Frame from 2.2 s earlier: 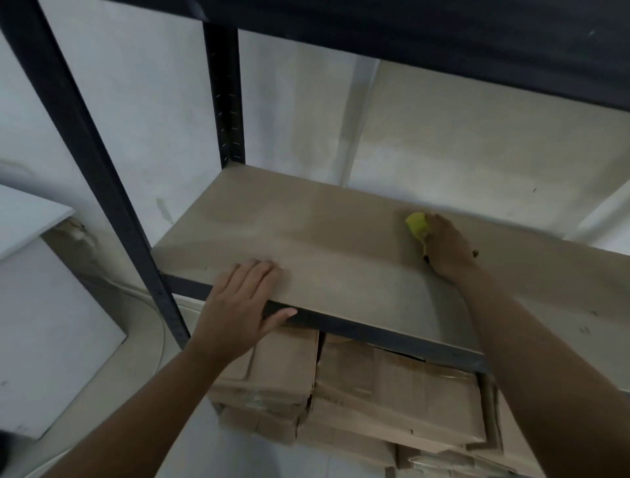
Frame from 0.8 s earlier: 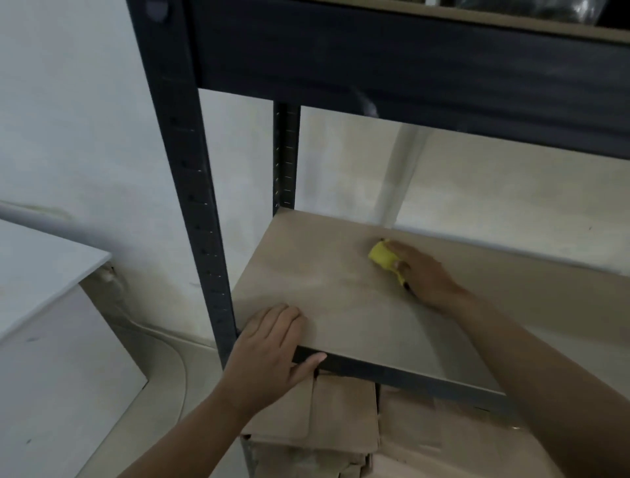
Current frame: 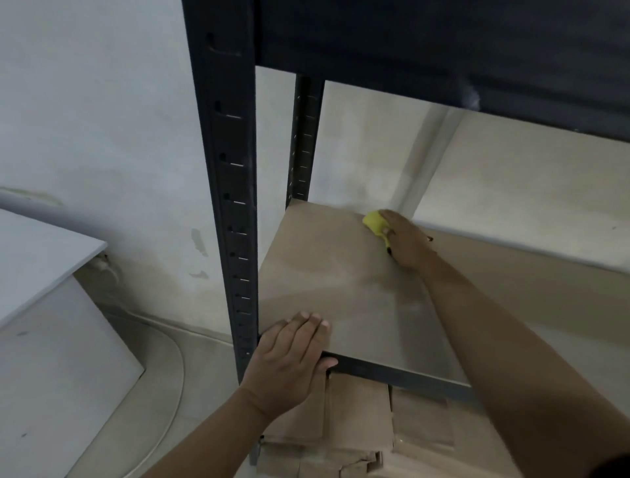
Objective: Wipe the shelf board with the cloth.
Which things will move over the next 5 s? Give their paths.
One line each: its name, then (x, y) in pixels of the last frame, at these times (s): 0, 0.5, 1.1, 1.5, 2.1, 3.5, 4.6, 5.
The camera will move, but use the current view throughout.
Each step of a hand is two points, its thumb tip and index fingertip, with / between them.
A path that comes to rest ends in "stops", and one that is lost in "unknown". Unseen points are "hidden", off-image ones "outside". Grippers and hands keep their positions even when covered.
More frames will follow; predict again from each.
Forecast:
yellow cloth with black edge: (380, 227) (371, 270) (334, 267) (314, 213) (319, 215) (306, 249) (306, 302) (282, 316)
left hand: (334, 350)/(322, 315) (335, 352)/(323, 316) (336, 351)/(322, 316) (334, 349)/(320, 315) (332, 348)/(319, 315) (341, 355)/(314, 327) (370, 367)/(300, 347) (366, 365)/(307, 344)
right hand: (385, 229)/(382, 212) (381, 273)/(362, 253) (340, 274)/(322, 248) (314, 217)/(312, 197) (321, 218)/(317, 199) (313, 251)/(294, 233) (317, 301)/(288, 294) (296, 315)/(266, 307)

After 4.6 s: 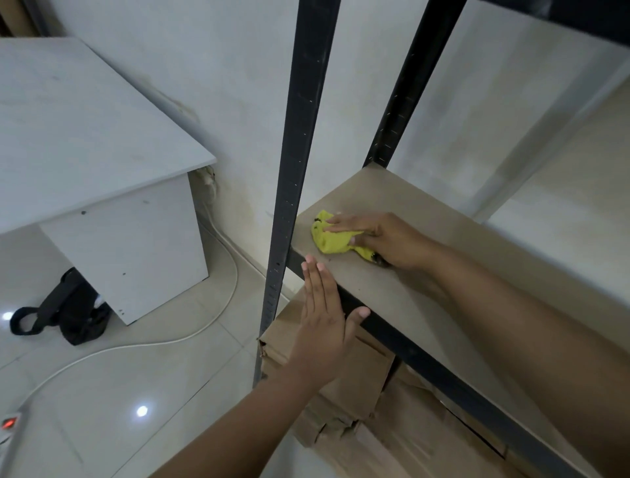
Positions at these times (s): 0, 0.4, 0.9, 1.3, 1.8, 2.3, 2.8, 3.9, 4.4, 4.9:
yellow cloth with black edge: (339, 239) (313, 241) (386, 223) (356, 244) (337, 245) (454, 217) (408, 287) (470, 314) (372, 311) (433, 278)
left hand: (367, 308)/(315, 263) (365, 308)/(321, 264) (365, 308)/(322, 260) (360, 307)/(318, 261) (358, 305)/(316, 261) (382, 247)/(374, 232) (381, 236)/(391, 215) (385, 237)/(399, 226) stops
right hand: (348, 243)/(326, 226) (325, 245)/(303, 227) (392, 223)/(376, 205) (359, 258)/(347, 233) (341, 255)/(325, 234) (453, 205)/(445, 198) (404, 291)/(395, 262) (462, 299)/(464, 288) (369, 313)/(374, 292) (431, 284)/(445, 271)

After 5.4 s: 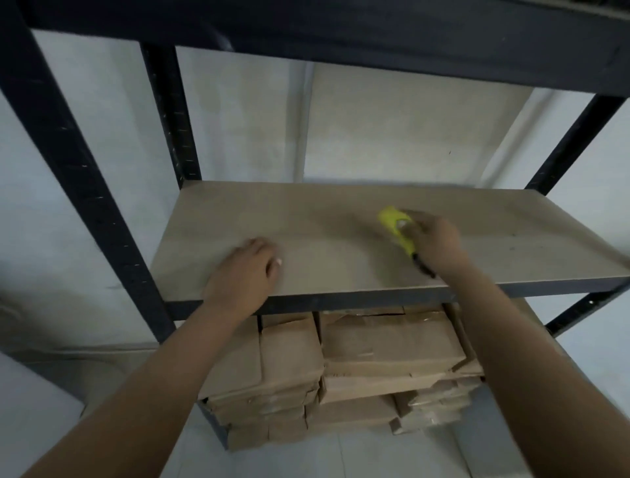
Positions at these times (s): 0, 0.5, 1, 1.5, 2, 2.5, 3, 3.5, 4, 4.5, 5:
yellow cloth with black edge: (400, 231) (345, 251) (376, 244) (261, 266) (256, 262) (183, 231) (162, 220) (194, 272) (180, 256) (211, 186) (237, 173)
left hand: (274, 256)/(273, 240) (272, 256)/(269, 235) (260, 313)/(248, 280) (247, 304)/(231, 271) (293, 265)/(271, 245) (228, 230)/(207, 214) (192, 225)/(176, 218) (237, 274)/(204, 260) (231, 241)/(194, 224) (247, 196)/(234, 173) (254, 165)/(238, 184)
right hand: (401, 221)/(397, 215) (350, 256)/(344, 236) (381, 232)/(379, 225) (251, 263)/(250, 244) (309, 253)/(305, 231) (302, 256)/(302, 229) (297, 258)/(298, 228) (299, 260)/(299, 231) (298, 257)/(298, 227) (297, 254)/(297, 224) (299, 249)/(298, 222)

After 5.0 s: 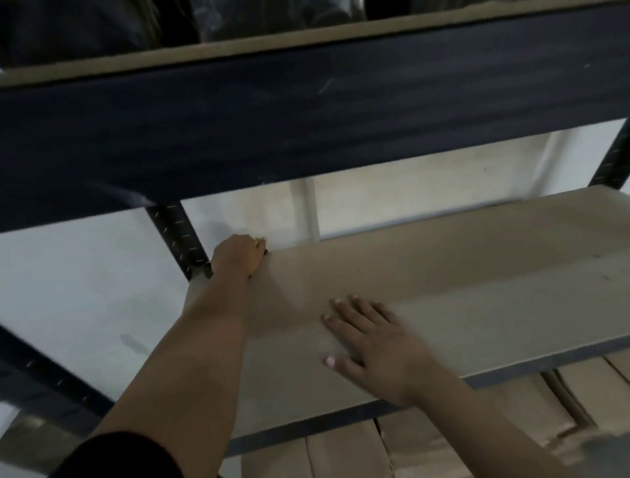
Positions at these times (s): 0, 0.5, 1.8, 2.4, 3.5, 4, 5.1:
yellow cloth with black edge: (246, 249) (255, 281) (305, 244) (320, 316) (351, 252) (372, 308) (484, 312)
left hand: (262, 236)/(249, 259) (295, 291)/(281, 271) (309, 233)/(291, 237) (350, 323)/(344, 299) (314, 334)/(308, 299) (317, 320)/(305, 297) (420, 303)/(416, 283)
right hand: (330, 356)/(323, 308) (327, 356)/(322, 315) (355, 328)/(372, 290) (382, 329)/(377, 307) (348, 273)/(341, 240) (373, 327)/(351, 294) (503, 318)/(470, 300)

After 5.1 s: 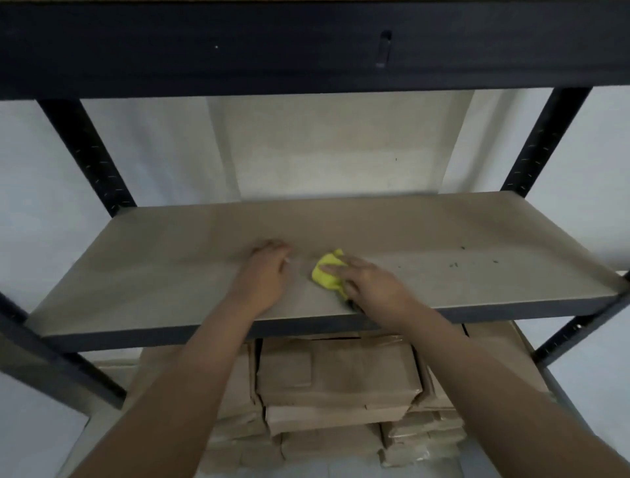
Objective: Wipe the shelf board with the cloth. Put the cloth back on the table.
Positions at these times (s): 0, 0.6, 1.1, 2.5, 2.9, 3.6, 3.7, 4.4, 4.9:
yellow cloth with black edge: (332, 274) (377, 283) (497, 238) (458, 286) (562, 416) (597, 477) outside outside outside
left hand: (283, 259)/(291, 244) (323, 260)/(320, 237) (318, 260)/(313, 241) (382, 316)/(383, 286) (445, 330)/(441, 302) outside/(561, 466) outside/(550, 476) outside outside
right hand: (344, 281)/(324, 263) (375, 298)/(366, 267) (503, 253)/(494, 225) (460, 303)/(447, 268) (575, 422)/(544, 391) outside/(603, 456) outside/(619, 470) outside outside

